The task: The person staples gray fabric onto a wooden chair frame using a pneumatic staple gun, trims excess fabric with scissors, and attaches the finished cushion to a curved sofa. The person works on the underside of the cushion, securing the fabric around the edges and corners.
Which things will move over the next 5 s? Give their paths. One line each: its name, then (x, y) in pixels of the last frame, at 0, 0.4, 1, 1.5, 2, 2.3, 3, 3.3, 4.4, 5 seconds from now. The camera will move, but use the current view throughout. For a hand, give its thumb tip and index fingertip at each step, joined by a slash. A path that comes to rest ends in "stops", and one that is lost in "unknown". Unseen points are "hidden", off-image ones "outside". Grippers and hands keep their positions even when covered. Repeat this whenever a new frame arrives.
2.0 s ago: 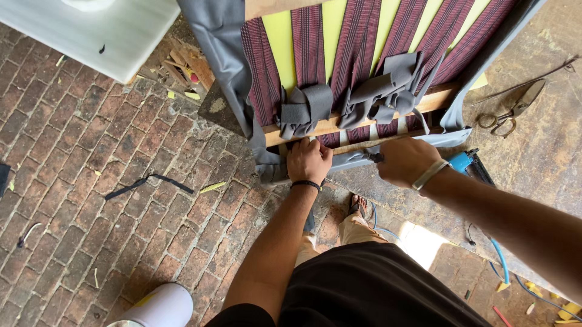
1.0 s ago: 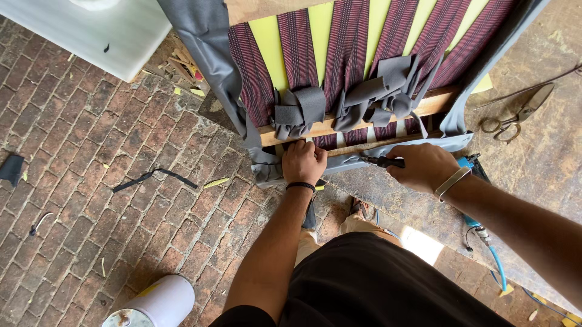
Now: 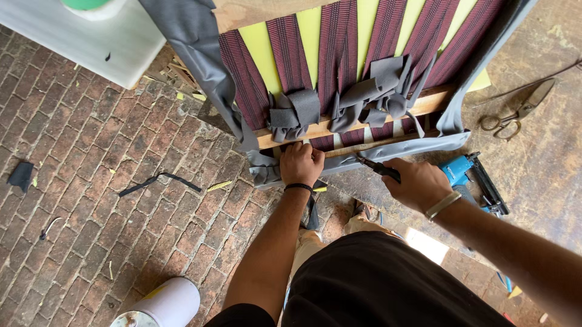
black-handled pliers: (378, 168) (381, 165) (387, 152) (380, 141) (380, 156) (389, 168) (378, 158) (381, 171) (363, 146) (362, 152)
right hand: (387, 183)/(392, 173) (387, 176)/(390, 163) (397, 160)/(389, 150) (397, 143)/(381, 138) (395, 159)/(392, 154) (396, 176)/(391, 164) (382, 165)/(381, 155) (384, 180)/(385, 162) (379, 148)/(368, 143) (373, 152)/(367, 147)

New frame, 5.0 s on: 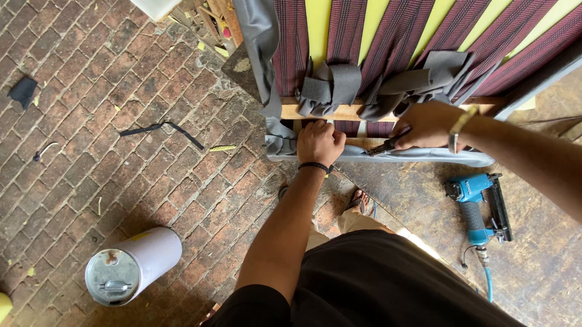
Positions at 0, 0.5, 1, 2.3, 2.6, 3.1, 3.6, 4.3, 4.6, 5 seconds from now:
black-handled pliers: (385, 146) (395, 169) (378, 145) (379, 155) (379, 178) (367, 145) (363, 147) (363, 134) (354, 148) (364, 139)
left hand: (336, 131)/(328, 138) (333, 133)/(326, 139) (332, 131)/(325, 137) (331, 129)/(325, 137) (330, 130)/(324, 136) (316, 124)/(321, 130) (315, 124)/(318, 134) stops
right hand: (397, 149)/(391, 143) (400, 179)/(398, 166) (383, 151)/(380, 145) (392, 157)/(386, 150) (383, 190)/(383, 173) (376, 152)/(369, 142) (375, 150)/(370, 142) (375, 137)/(369, 129) (367, 150)/(363, 141) (378, 140)/(371, 131)

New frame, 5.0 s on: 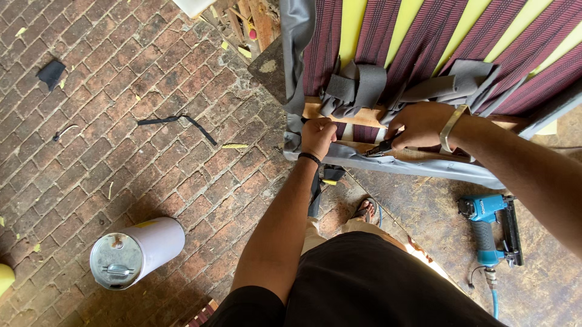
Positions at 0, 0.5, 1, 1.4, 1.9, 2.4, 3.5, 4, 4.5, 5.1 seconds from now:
black-handled pliers: (383, 147) (369, 156) (378, 181) (386, 161) (371, 159) (366, 159) (351, 158) (342, 159) (345, 180) (336, 164)
left hand: (333, 126)/(333, 137) (331, 126)/(331, 138) (335, 133)/(332, 142) (331, 133)/(326, 136) (322, 137)/(332, 134) (297, 110)/(288, 115) (302, 111)/(291, 110) (300, 115)/(289, 118) (300, 120)/(291, 124) (303, 118)/(294, 122)
right hand: (397, 149)/(390, 140) (379, 158)/(378, 152) (381, 192)/(382, 178) (388, 170)/(390, 161) (379, 171)/(371, 157) (372, 168)/(375, 160) (363, 168)/(362, 159) (352, 157)/(350, 154) (355, 194)/(358, 179) (345, 171)/(346, 165)

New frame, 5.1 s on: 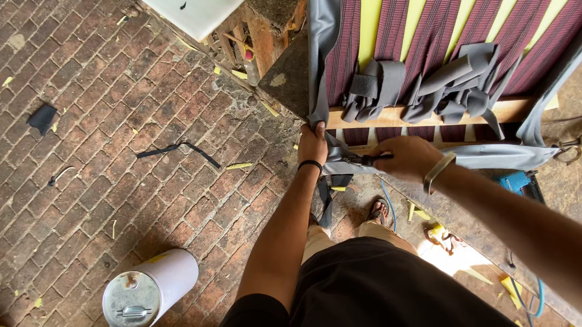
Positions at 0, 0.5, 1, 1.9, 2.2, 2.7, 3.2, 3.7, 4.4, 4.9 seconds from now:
wooden seat frame with webbing and gray fabric: (432, 71) (432, 74) (432, 75) (428, 76) (424, 78) (432, 74) (429, 79) (430, 78) (427, 79) (423, 79)
black-handled pliers: (366, 160) (351, 156) (360, 162) (364, 147) (363, 155) (363, 159) (363, 187) (366, 176) (365, 191) (387, 203)
left hand: (321, 122)/(310, 128) (322, 123)/(311, 126) (322, 124)/(312, 126) (324, 123)/(312, 126) (323, 122)/(312, 124) (325, 126)/(313, 127) (322, 128)/(313, 130) (323, 133)/(313, 132) (323, 134)/(311, 135) (332, 144)/(323, 148)
right hand: (377, 165)/(375, 160) (357, 151)/(368, 154) (370, 164)/(370, 164) (375, 146)/(367, 141) (377, 156)/(370, 149) (372, 156)/(369, 155) (367, 201)/(370, 186) (369, 181)/(362, 174) (363, 201)/(367, 182) (387, 217)/(387, 198)

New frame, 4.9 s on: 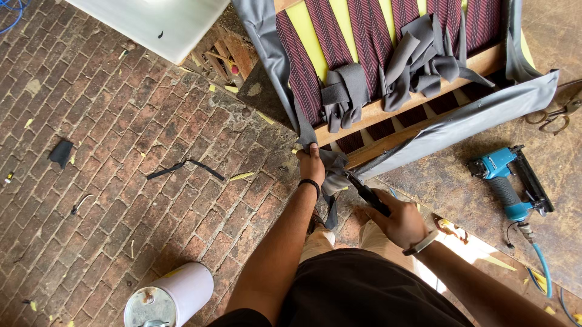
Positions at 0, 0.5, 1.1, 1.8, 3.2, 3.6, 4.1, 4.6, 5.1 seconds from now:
wooden seat frame with webbing and gray fabric: (391, 68) (388, 69) (404, 62) (397, 42) (368, 46) (382, 43) (410, 7) (418, 39) (425, 38)
black-handled pliers: (366, 193) (350, 137) (368, 135) (342, 163) (340, 172) (354, 180) (346, 135) (350, 136) (365, 121)
left hand: (312, 143)/(306, 148) (322, 148)/(306, 146) (298, 30)/(264, 13) (321, 20)/outside (313, 39)/(296, 6) (305, 36)/(289, 14) outside (339, 93)/(322, 25) (370, 56)/outside
right hand: (367, 207)/(367, 189) (353, 154)/(359, 144) (365, 151)/(373, 141) (346, 171)/(351, 163) (342, 183)/(350, 180) (347, 191)/(358, 189) (333, 147)/(342, 147) (340, 150)/(354, 145) (352, 137)/(359, 137)

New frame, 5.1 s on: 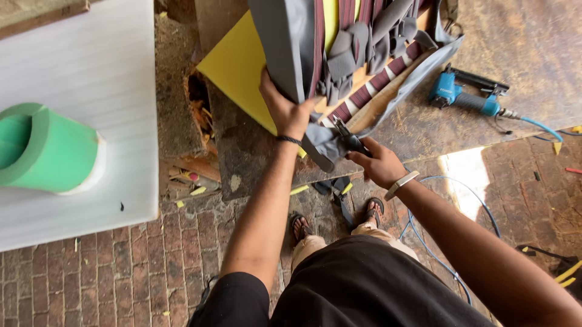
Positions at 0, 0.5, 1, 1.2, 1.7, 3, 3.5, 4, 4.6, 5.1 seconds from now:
wooden seat frame with webbing and gray fabric: (346, 55) outside outside outside outside (301, 13) (300, 12) (298, 17) (300, 19) (292, 17)
black-handled pliers: (350, 138) (438, 84) (378, 93) (358, 61) (369, 47) (323, 100) (306, 99) (309, 116) (323, 118) (326, 109)
left hand: (317, 94)/(265, 68) outside outside (254, 11)/outside (258, 85)/(220, 71) (282, 92)/(254, 103) (284, 91)/(252, 100) (288, 100)/(261, 109) (287, 101)/(259, 107) (280, 94)/(253, 99)
right hand: (354, 157)/(356, 152) (426, 88)/(423, 92) (384, 65)/(378, 72) (360, 32)/(361, 35) (343, 52)/(365, 58) (330, 95)/(327, 96) (305, 90)/(319, 85) (316, 117)/(325, 114) (328, 118)/(327, 116) (333, 111)/(328, 106)

